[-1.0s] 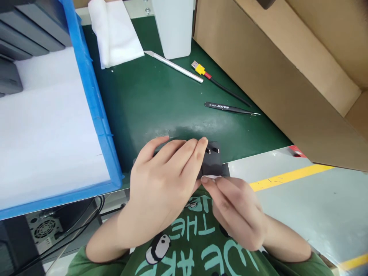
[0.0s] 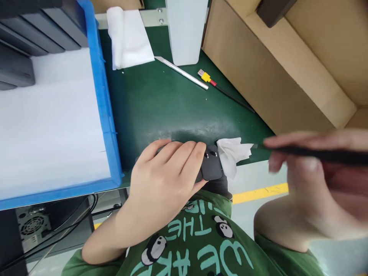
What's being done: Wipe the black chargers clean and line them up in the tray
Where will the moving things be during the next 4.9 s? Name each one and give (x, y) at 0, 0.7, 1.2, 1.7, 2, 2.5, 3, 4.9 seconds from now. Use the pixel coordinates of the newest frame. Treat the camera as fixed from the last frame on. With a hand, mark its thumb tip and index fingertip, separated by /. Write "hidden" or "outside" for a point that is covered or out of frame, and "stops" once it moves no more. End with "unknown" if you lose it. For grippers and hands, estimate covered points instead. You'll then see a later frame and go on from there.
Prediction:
black tweezers: (322, 154) (290, 185) (275, 200) (269, 195) (269, 195) (270, 196) (271, 195) (305, 176)

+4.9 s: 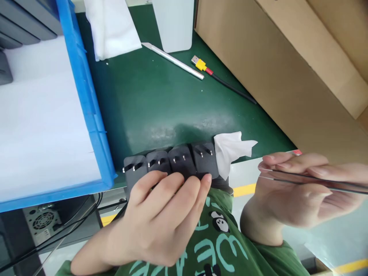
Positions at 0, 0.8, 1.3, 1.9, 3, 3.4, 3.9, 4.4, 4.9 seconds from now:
black tweezers: (319, 182) (328, 191) (336, 192) (329, 185) (311, 178) (295, 175) (276, 193) (248, 220) (250, 225)
right hand: (314, 182)/(328, 172) (314, 188)/(333, 179) (306, 182)/(334, 178) (286, 174)/(319, 172) (287, 172)/(313, 168) (280, 172)/(302, 168) unknown

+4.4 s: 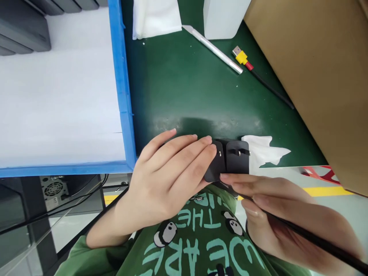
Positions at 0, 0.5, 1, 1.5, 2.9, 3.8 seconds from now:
black tweezers: (302, 232) (300, 237) (298, 237) (301, 236) (304, 239) (301, 238)
right hand: (241, 193)/(241, 200) (236, 194)/(237, 196) (237, 193)/(234, 196) (237, 193)/(236, 195) (240, 196)/(243, 200) (245, 189)/(247, 191)

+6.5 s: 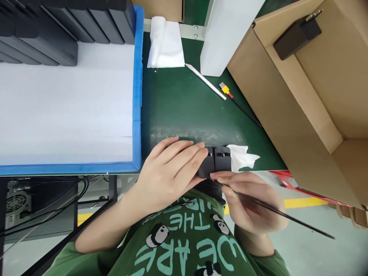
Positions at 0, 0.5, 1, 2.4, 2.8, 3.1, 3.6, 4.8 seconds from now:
black tweezers: hidden (284, 221) (269, 209) hidden (288, 200) (287, 200) (289, 197) (289, 197)
left hand: (202, 169)/(206, 154) (203, 169)/(206, 153) (201, 169)/(206, 154) (202, 170)/(205, 152) (197, 191)/(206, 187) (198, 186)/(202, 185) (196, 186)/(203, 183) (202, 184)/(206, 182)

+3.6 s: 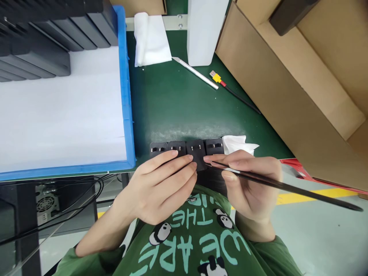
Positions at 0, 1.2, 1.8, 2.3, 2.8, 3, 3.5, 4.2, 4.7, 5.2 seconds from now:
black tweezers: (282, 186) (281, 185) (280, 183) (283, 190) (264, 202) (263, 205) (264, 206) (264, 206) (264, 207) (263, 209)
left hand: (187, 180)/(195, 177) (191, 178)/(198, 175) (196, 196)/(204, 187) (197, 183)/(196, 186) (194, 175)/(194, 177) stops
right hand: (218, 175)/(231, 166) (219, 176)/(233, 166) (220, 174)/(233, 164) (229, 187)/(243, 181) (212, 183)/(215, 184) (211, 181)/(215, 183) (213, 182)/(214, 182) (214, 183)/(216, 181) (214, 183)/(215, 180) (212, 182)/(213, 186)

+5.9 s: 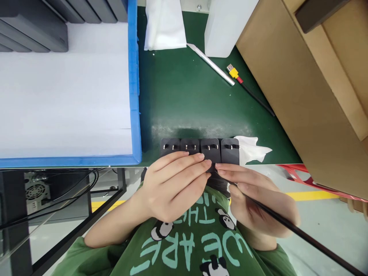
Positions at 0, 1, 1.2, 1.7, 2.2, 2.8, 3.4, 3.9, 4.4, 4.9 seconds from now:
black tweezers: (287, 223) (287, 219) (287, 222) (287, 219) (286, 221) (295, 197) (300, 191) (303, 193) stops
right hand: (224, 181)/(230, 198) (225, 186)/(230, 190) (222, 185)/(229, 186) (221, 184)/(225, 190) (221, 184)/(228, 193) (235, 184)/(242, 185) (242, 179)/(254, 173) (238, 183)/(259, 176) (239, 183)/(266, 176) (235, 185)/(260, 175)

